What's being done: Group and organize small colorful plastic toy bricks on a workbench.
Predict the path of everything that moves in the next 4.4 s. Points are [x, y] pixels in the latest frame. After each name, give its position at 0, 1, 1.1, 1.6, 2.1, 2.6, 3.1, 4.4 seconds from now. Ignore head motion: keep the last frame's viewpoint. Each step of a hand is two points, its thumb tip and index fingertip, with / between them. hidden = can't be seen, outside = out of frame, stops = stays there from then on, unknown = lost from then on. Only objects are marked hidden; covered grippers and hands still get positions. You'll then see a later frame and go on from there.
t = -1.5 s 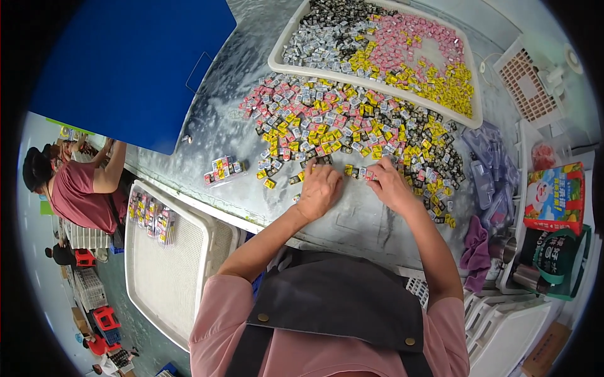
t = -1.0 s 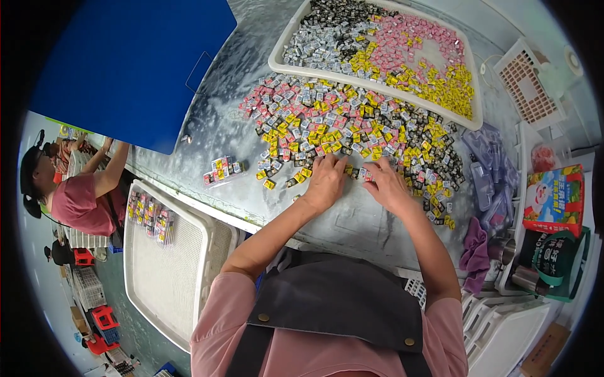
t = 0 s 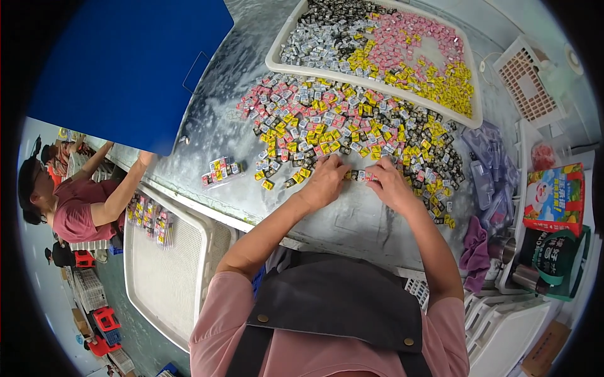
right hand: [369, 185]/[368, 171] [382, 164]/[378, 154] [380, 166]/[377, 157] [385, 179]/[387, 168] [398, 170]/[401, 163] [351, 157]/[347, 152] [392, 175]/[392, 164] [370, 184]/[371, 174]

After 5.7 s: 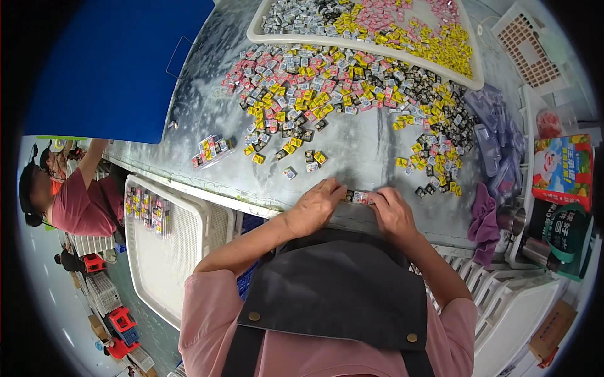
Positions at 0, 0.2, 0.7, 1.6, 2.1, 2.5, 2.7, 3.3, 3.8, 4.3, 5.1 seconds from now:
left hand: [337, 202]/[347, 190] [332, 201]/[336, 192] [331, 205]/[338, 194] [339, 216]/[351, 191] [323, 151]/[324, 140] [346, 133]/[351, 115] [345, 135]/[352, 118] [355, 127]/[352, 115] [344, 131]/[348, 117] [337, 134]/[342, 120] [346, 161]/[356, 146]
right hand: [374, 206]/[372, 196] [380, 211]/[373, 199] [381, 215]/[379, 200] [396, 190]/[398, 175] [382, 148]/[379, 138] [377, 121]/[372, 107] [375, 127]/[368, 114] [374, 126]/[372, 113] [361, 126]/[362, 113] [363, 128]/[363, 118] [389, 162]/[394, 154]

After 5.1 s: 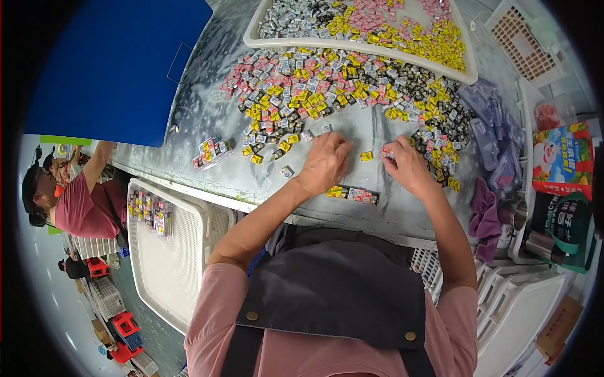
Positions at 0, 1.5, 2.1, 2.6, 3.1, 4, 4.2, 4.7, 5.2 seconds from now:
row of yellow, black, gray and pink bricks: [352, 194] [352, 194] [352, 194] [357, 198] [353, 197] [228, 151] [221, 151] [213, 153] [210, 155]
clear plastic blister tray: [353, 191] [353, 191] [353, 191] [357, 195] [353, 194] [225, 148] [220, 149] [212, 152] [209, 153]
short row of yellow, pink and gray bricks: hidden [355, 182] [356, 186] [358, 188] [357, 185] [218, 143] [216, 143] [205, 147] [204, 146]
left hand: [343, 159]/[352, 144] [348, 177]/[350, 173] [346, 190]/[353, 181] [342, 205]/[354, 184] [319, 187]/[319, 176] [203, 160]/[206, 159] [197, 160]/[200, 161] [200, 166]/[198, 159] [284, 178]/[286, 175]
right hand: [386, 159]/[390, 152] [361, 188]/[364, 180] [360, 193]/[360, 182] [364, 204]/[364, 187] [390, 196]/[393, 190] [246, 136]/[249, 136] [237, 136]/[241, 135] [266, 149]/[269, 149] [479, 148]/[486, 144]

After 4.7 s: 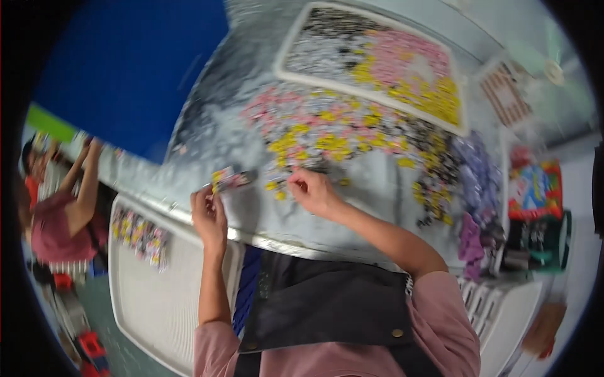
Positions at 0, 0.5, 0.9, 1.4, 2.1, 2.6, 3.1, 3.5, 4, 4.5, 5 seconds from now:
clear plastic blister tray: hidden [473, 181] [473, 187] [470, 188] [369, 229] [378, 233] stops
left hand: [216, 194]/[213, 186] [307, 215]/[308, 212] [317, 222]/[318, 218] [318, 225]/[318, 222] [301, 191]/[286, 172] [300, 173]/[284, 157] [348, 170]/[346, 151] [359, 224]/[363, 209] [343, 183]/[347, 162] [346, 180]/[352, 165] [342, 184]/[346, 169]
right hand: [291, 185]/[292, 185] [464, 190]/[471, 186] [462, 195]/[466, 193] [466, 189]/[465, 188] [373, 239]/[372, 232] [355, 193]/[355, 177] [372, 184]/[373, 172] [375, 185]/[375, 173] [359, 190]/[360, 181] [368, 185]/[369, 175] [366, 186]/[364, 173]

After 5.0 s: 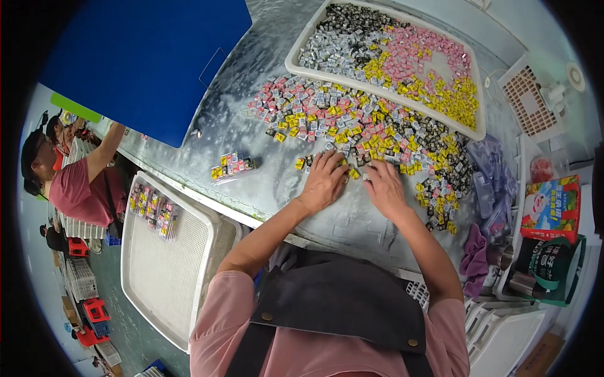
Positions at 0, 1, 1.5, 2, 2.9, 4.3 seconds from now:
left hand: [343, 178]/[348, 163] [349, 183]/[353, 171] [354, 182]/[353, 174] [359, 192]/[358, 180] [341, 169]/[345, 160] [338, 183]/[335, 177]
right hand: [368, 182]/[367, 169] [372, 186]/[372, 171] [372, 194]/[371, 184] [369, 193]/[369, 177] [369, 187]/[371, 176] [370, 193]/[373, 176]

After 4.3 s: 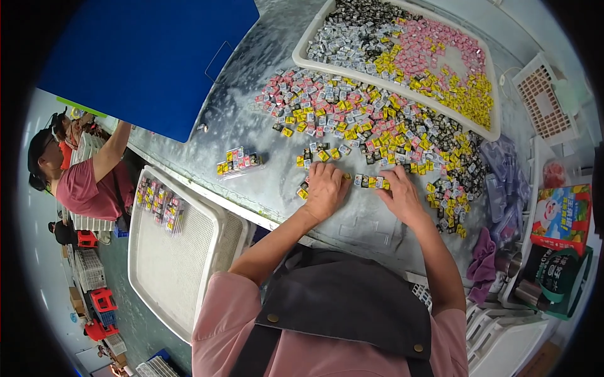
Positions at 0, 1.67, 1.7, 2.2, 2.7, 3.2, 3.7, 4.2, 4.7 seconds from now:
row of mostly yellow, gray and black bricks: [371, 182] [371, 182] [371, 182] [374, 182] [374, 181] [376, 182] [374, 184] [367, 223] [362, 235]
left hand: [347, 181]/[344, 175] [351, 191]/[351, 171] [351, 191]/[351, 171] [351, 189]/[356, 171] [353, 187]/[357, 172] [361, 190]/[370, 174] [361, 190]/[369, 176] [354, 230]/[362, 217] [348, 241]/[357, 225]
right hand: [380, 192]/[383, 175] [407, 182]/[409, 176] [402, 187]/[406, 181] [396, 194]/[398, 181] [390, 194]/[390, 179] [385, 194]/[383, 179] [382, 193]/[379, 179] [375, 230]/[371, 217] [377, 244]/[372, 228]

